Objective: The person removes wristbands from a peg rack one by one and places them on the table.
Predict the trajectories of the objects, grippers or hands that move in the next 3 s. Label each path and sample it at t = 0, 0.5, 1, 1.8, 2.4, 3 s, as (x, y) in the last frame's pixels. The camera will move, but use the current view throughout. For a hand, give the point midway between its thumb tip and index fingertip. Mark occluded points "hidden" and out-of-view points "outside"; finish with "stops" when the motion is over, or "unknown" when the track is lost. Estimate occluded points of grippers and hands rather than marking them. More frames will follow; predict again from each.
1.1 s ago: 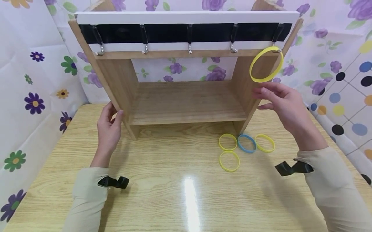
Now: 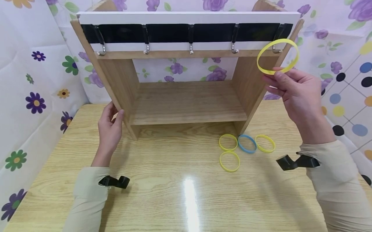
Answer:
yellow silicone wristband: (278, 57) (264, 76) (251, 105) (257, 134) (254, 153) (252, 162)
right hand: (267, 73) (260, 89) (253, 109) (260, 133) (258, 150) (256, 157)

